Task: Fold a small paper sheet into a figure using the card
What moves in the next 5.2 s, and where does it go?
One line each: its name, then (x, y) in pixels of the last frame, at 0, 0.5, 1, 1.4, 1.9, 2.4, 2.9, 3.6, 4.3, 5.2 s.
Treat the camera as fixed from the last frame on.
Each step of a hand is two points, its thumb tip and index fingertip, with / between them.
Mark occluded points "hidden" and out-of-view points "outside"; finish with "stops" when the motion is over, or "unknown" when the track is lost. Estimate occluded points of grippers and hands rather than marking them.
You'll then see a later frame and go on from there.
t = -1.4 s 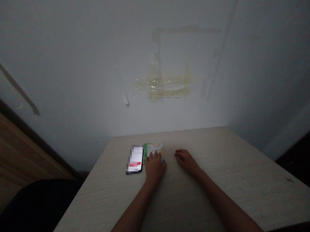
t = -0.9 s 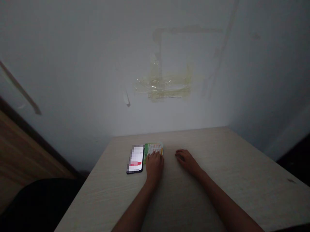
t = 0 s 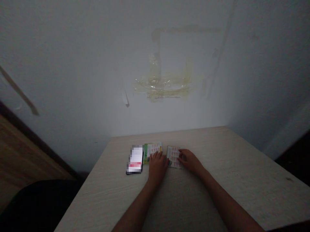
left hand: (167, 160)/(167, 157) (166, 160)/(164, 156) (165, 159)/(165, 156) (171, 165)/(172, 160) (171, 171)/(171, 160) (170, 165)/(170, 161) (171, 162)/(171, 157) (170, 163)/(172, 162) (169, 162)/(171, 160) (168, 159)/(171, 157)
right hand: (179, 159)/(178, 157) (181, 163)/(176, 154) (179, 163)/(176, 156) (179, 163)/(175, 157) (179, 169)/(175, 157) (178, 167)/(176, 159) (178, 159)/(178, 157) (178, 163)/(176, 162) (177, 162)/(175, 159) (178, 159)/(174, 156)

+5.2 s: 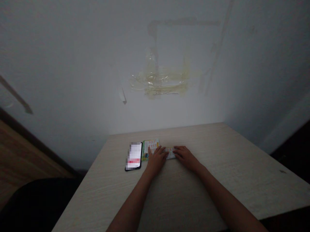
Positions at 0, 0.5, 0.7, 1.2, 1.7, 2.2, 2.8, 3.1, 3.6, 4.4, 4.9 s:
left hand: (166, 155)/(169, 153) (166, 153)/(169, 151) (166, 153)/(169, 151) (167, 153)/(169, 150) (167, 153)/(169, 151) (167, 155)/(169, 152) (170, 159)/(172, 159) (167, 157)/(169, 156) (167, 158)/(169, 156) (167, 158)/(169, 157) (169, 158)/(170, 153)

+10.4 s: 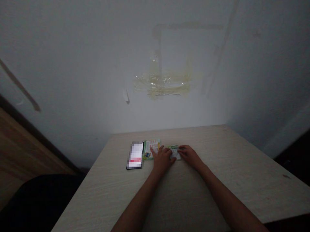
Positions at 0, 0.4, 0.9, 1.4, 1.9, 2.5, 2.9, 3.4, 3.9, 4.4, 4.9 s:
right hand: (180, 153)/(177, 151) (179, 152)/(176, 149) (180, 152)/(177, 146) (180, 151)/(178, 150) (179, 150)/(177, 147) (180, 150)/(177, 145) (180, 150)/(177, 147) (181, 155)/(178, 149) (181, 159)/(178, 152) (182, 155)/(180, 154) (180, 149)/(178, 147)

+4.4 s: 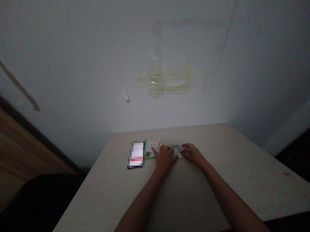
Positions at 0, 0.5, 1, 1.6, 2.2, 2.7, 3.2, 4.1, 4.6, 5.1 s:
right hand: (183, 153)/(181, 153) (181, 148)/(179, 146) (181, 149)/(179, 144) (181, 151)/(179, 147) (183, 157)/(180, 149) (183, 155)/(181, 154) (182, 151)/(180, 150) (181, 148)/(178, 144) (180, 149)/(179, 147) (182, 153)/(180, 148)

